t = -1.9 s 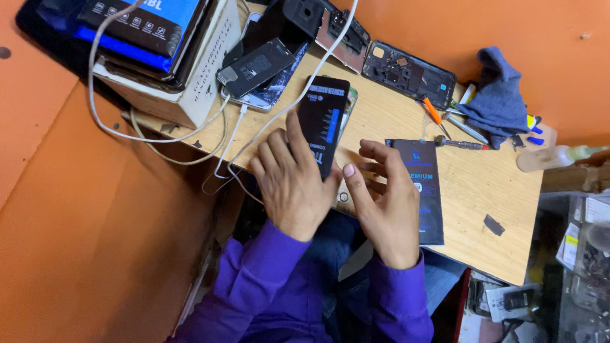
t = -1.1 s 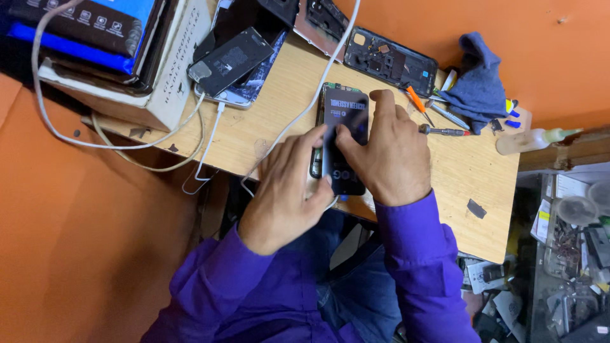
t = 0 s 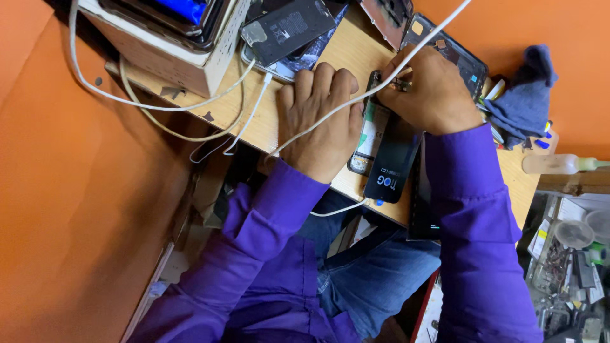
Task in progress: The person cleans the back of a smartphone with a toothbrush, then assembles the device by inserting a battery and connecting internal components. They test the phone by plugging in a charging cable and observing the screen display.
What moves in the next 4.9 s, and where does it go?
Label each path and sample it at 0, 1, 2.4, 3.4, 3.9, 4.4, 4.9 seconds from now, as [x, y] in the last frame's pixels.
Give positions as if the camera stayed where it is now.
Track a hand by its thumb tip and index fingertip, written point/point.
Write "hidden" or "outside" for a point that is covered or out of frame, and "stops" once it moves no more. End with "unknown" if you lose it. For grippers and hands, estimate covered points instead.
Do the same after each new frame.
left hand: [358, 104]/[350, 90] [357, 100]/[345, 124] [362, 104]/[348, 107] [358, 104]/[344, 111] [359, 104]/[343, 108] stops
right hand: [381, 89]/[393, 74] [377, 93]/[388, 82] [379, 93]/[387, 82] [371, 90]/[382, 81] stops

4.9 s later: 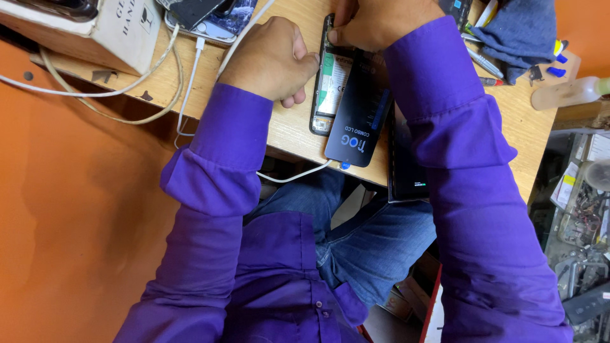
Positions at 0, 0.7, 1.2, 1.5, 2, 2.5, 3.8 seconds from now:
black TOG replacement screen: [359, 109] [359, 110] [359, 110] [359, 110] [359, 110] [361, 108] [366, 97]

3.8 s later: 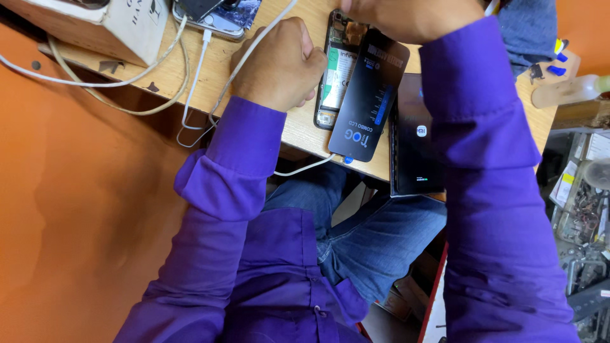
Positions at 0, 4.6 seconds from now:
black TOG replacement screen: [370, 95] [350, 91]
opened phone body with green circuit board: [336, 71] [327, 62]
left hand: [318, 50]/[304, 61] [375, 131]/[362, 53]

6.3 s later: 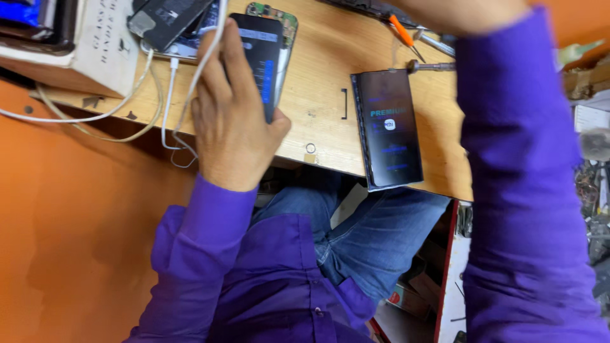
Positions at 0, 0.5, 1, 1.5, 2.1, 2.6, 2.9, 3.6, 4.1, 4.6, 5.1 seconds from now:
black TOG replacement screen: [255, 76] [249, 81] [246, 67] stops
opened phone body with green circuit board: [276, 62] [280, 49] stops
left hand: [275, 111]/[224, 21] [300, 123]/[265, 41] [339, 222]/[350, 207] [337, 182]/[338, 170] [339, 188]/[339, 178] [337, 188]/[337, 179] [334, 188]/[334, 179] [335, 187]/[338, 171] [337, 188]/[337, 172] [338, 188]/[333, 178] [336, 186]/[333, 176]

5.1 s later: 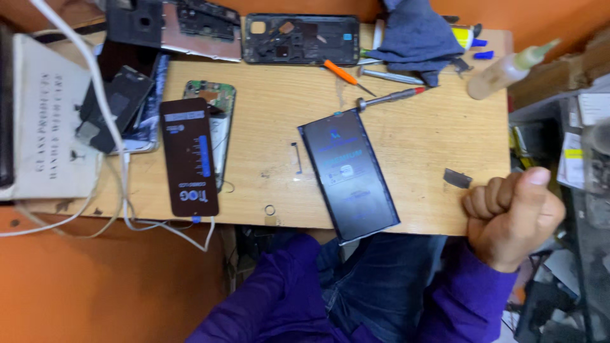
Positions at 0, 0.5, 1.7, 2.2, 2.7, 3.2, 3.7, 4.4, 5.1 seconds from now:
black TOG replacement screen: [190, 157] [190, 157] [176, 146] [172, 122] [174, 110] [171, 111] [160, 114] [164, 112] [166, 117]
opened phone body with green circuit board: [216, 133] [216, 133] [216, 133] [218, 148] [211, 119] [212, 118] [207, 120] [209, 117] [211, 123]
white charging cable: [131, 217] [131, 217] [131, 217] [127, 208] [129, 202] stops
left hand: [352, 220]/[348, 209] [333, 245]/[336, 239] [195, 215]/[21, 211] [202, 152]/[167, 147] [202, 127]/[154, 111] [201, 119]/[168, 123] [196, 121]/[166, 117] [199, 123]/[176, 130] [200, 139]/[171, 152]
right hand: [547, 172]/[513, 223] [549, 183]/[518, 229] [217, 158]/[115, 126] [215, 145]/[122, 120] [219, 131]/[126, 104] [214, 137]/[121, 111] [208, 134]/[118, 107] [210, 139]/[122, 110] [217, 140]/[125, 114]

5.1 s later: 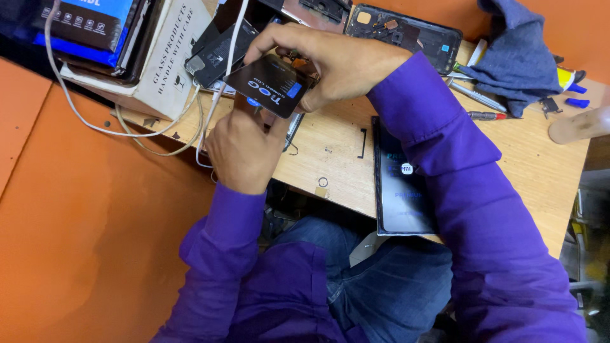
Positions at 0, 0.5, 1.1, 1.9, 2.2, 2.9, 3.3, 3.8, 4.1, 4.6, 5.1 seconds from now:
black TOG replacement screen: [270, 83] [271, 116] [274, 122] stops
white charging cable: [199, 152] [227, 161] [226, 162] [227, 172] [254, 176] [278, 180] [294, 161] [280, 169] [278, 177] [273, 180] [270, 172]
smartphone with PREMIUM screen film: [407, 175] [407, 175] [407, 175] [407, 175] [407, 175] [407, 175] [407, 175] [407, 175] [423, 165] [417, 166] [484, 141]
left hand: [286, 111]/[258, 116] [248, 180]/[226, 165] [255, 178]/[231, 158] [277, 220]/[273, 206] [322, 246]/[325, 237] [351, 251]/[362, 239] [359, 142]/[360, 145] [378, 175]/[363, 163] [387, 230]/[374, 179] [389, 227]/[373, 184] [383, 211]/[351, 188]
right hand: [307, 111]/[251, 66] [301, 109]/[243, 82] [311, 118]/[256, 76] [300, 90]/[275, 28] [446, 132]/[444, 69] [493, 187]/[499, 180] [483, 182]/[489, 175] [486, 174]/[490, 174] [433, 194]/[448, 181] [414, 198]/[427, 183] [497, 166]/[469, 156]

